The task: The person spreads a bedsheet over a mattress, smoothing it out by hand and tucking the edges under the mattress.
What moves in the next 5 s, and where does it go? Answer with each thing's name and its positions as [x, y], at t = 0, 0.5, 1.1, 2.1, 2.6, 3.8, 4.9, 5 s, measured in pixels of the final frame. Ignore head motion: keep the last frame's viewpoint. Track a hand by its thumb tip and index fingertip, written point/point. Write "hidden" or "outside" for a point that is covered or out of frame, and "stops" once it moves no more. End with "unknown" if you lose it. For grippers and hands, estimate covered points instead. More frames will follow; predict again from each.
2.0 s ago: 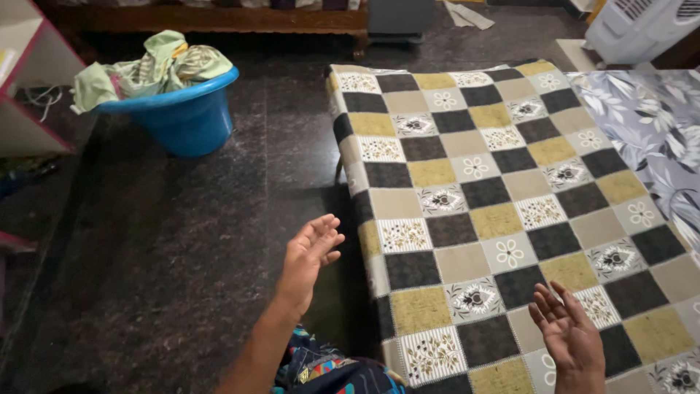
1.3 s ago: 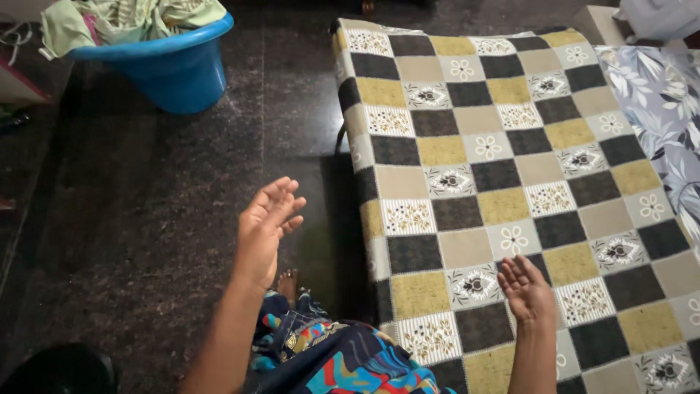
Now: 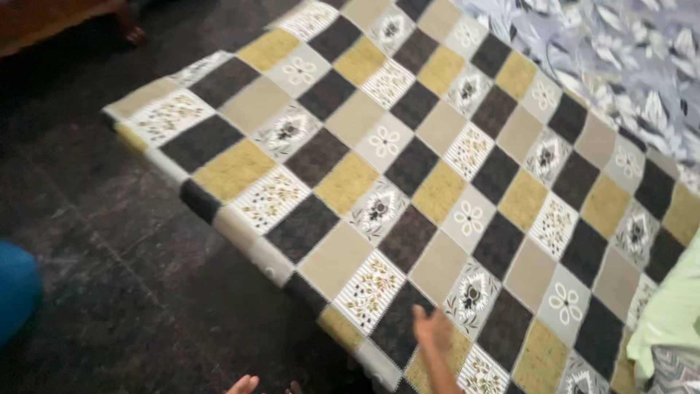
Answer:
checkered patchwork bedsheet: [459, 197] [468, 205] [465, 227] [436, 218] [449, 208] [449, 264] [414, 235] [417, 215]
left hand: [266, 356]/[260, 343] [350, 332]/[338, 306] [352, 280]/[339, 252] [313, 290]/[294, 262] [308, 283]/[290, 256] [312, 244]/[296, 219] [308, 282]/[289, 256] [314, 285]/[294, 258]
right hand: [415, 305]/[450, 302] [403, 312]/[427, 296] [380, 306]/[402, 288] [412, 212]/[441, 209] [379, 262]/[405, 242] outside/[278, 369] [255, 223]/[263, 188] [274, 234]/[286, 200]

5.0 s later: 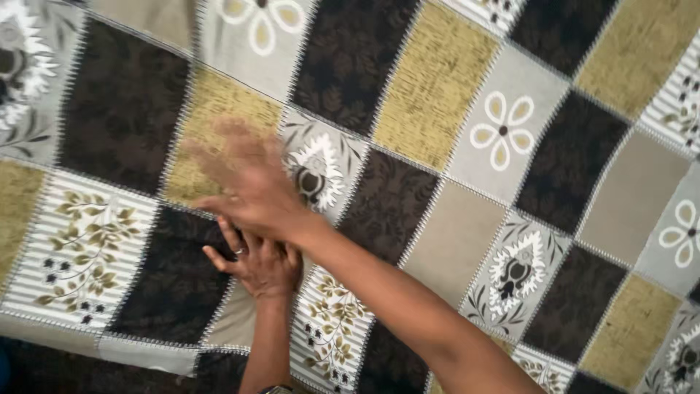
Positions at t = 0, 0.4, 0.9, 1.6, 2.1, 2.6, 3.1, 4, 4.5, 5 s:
checkered patchwork bedsheet: [383, 170] [384, 161] [379, 163] [354, 150] [342, 150] [325, 136] [320, 88] [282, 63] [327, 61] outside
left hand: [291, 224]/[254, 199] [314, 219]/[285, 192] [329, 208]/[295, 182] [176, 186]/[123, 163] [200, 185]/[153, 162] [221, 202]/[176, 183] [275, 199]/[239, 184] [107, 136]/[41, 113] [143, 194]/[90, 175] [29, 264]/outside
right hand: [195, 207]/[185, 148] [287, 197]/[317, 147] [381, 168]/[410, 136] [427, 156]/[454, 126] [416, 150]/[458, 128] [337, 95]/[369, 51] [219, 111]/[234, 65] [314, 117]/[334, 77] [316, 121]/[361, 92] outside

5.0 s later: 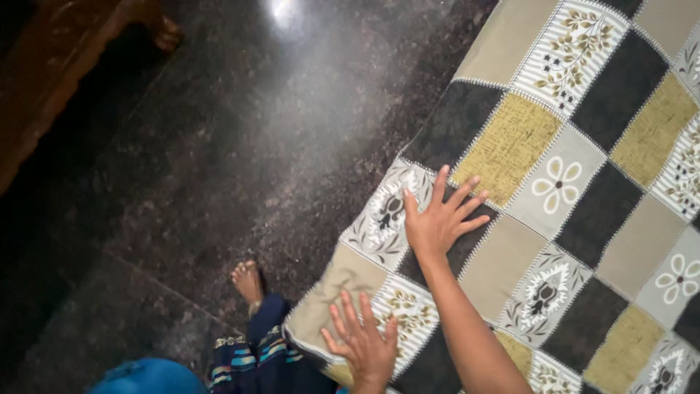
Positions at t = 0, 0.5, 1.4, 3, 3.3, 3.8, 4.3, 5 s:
checkered patchwork bedsheet: [558, 224] [521, 191] [610, 233] [634, 142] outside outside outside outside
left hand: [392, 318]/[361, 296] [357, 328]/[364, 316] [489, 229]/[515, 219] [591, 149]/[616, 146] outside outside outside outside
right hand: [405, 191]/[445, 167] [408, 188]/[443, 166] [423, 188]/[451, 168] [565, 162]/[589, 174] [579, 154]/[601, 169] [560, 164]/[581, 180] outside outside

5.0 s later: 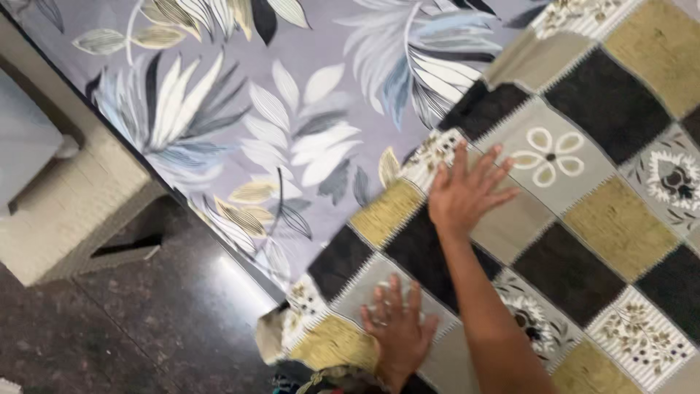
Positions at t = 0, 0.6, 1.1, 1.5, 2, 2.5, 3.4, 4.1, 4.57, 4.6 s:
checkered patchwork bedsheet: [558, 230] [493, 208] [521, 203] [530, 215] [551, 215] [562, 202] [528, 69] [526, 19] outside outside
grey leaf-print bedsheet: [284, 109] [262, 101] [262, 85] [263, 91] [273, 79] [270, 70] [269, 4] outside outside outside
left hand: [434, 313]/[411, 281] [240, 185]/[217, 158] [330, 190]/[318, 155] [329, 184]/[329, 181] [320, 228]/[305, 192] [367, 172]/[364, 141] [329, 10]/outside outside outside outside

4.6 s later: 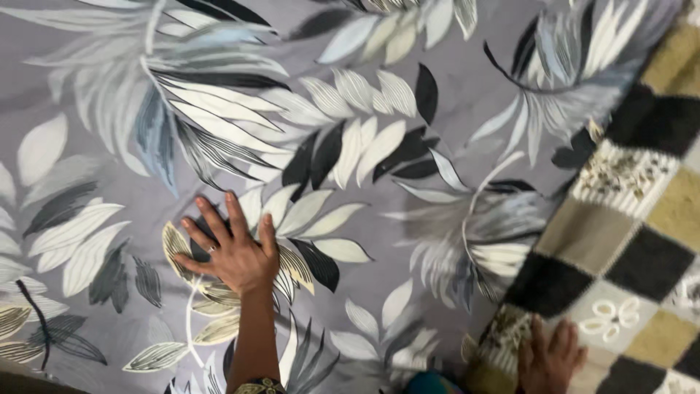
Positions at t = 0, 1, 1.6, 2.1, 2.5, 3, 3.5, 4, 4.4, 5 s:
grey leaf-print bedsheet: [312, 170] [303, 162] [330, 162] [334, 156] [320, 165] [311, 148] [302, 137] [270, 119] [262, 91] [237, 66]
left hand: [265, 214]/[229, 193] [261, 212]/[226, 194] [264, 216]/[229, 196] [263, 215]/[228, 196] [262, 215]/[227, 195] [262, 218]/[229, 200] [260, 217]/[226, 199] [265, 220]/[232, 201] [262, 219]/[226, 199] [162, 21]/[113, 4]
right hand: [518, 339]/[531, 314] [487, 153]/[516, 130] [468, 145]/[505, 118] [522, 172]/[545, 151] [519, 110]/[559, 97] [186, 173]/[156, 115] outside outside outside outside

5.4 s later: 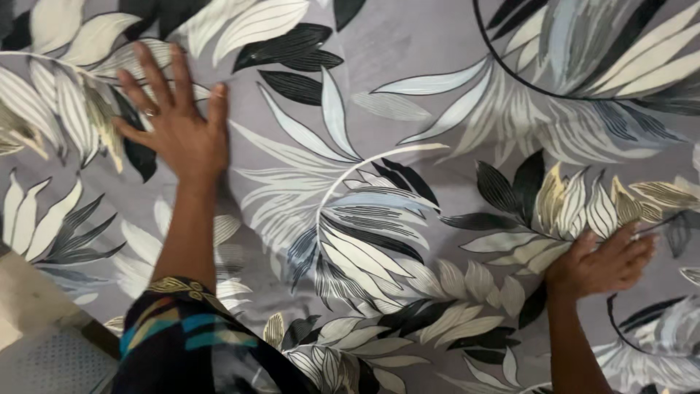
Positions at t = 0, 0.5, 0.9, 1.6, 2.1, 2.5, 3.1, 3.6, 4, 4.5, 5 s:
grey leaf-print bedsheet: [394, 186] [396, 172] [370, 190] [430, 183] [434, 271] [339, 351] [273, 377] outside outside [365, 388] [431, 320]
left hand: [223, 85]/[177, 49] [207, 87]/[151, 52] [194, 131]/[169, 129] outside [420, 354]/[386, 344] outside outside outside outside outside [293, 392]/[277, 388]
right hand: [592, 233]/[635, 225] [587, 237]/[630, 231] [580, 246]/[627, 238] [603, 272]/[650, 255] [612, 294]/[656, 269] [564, 289]/[631, 277] [208, 308]/[195, 286] outside outside [449, 321]/[458, 305] [490, 324]/[512, 309]

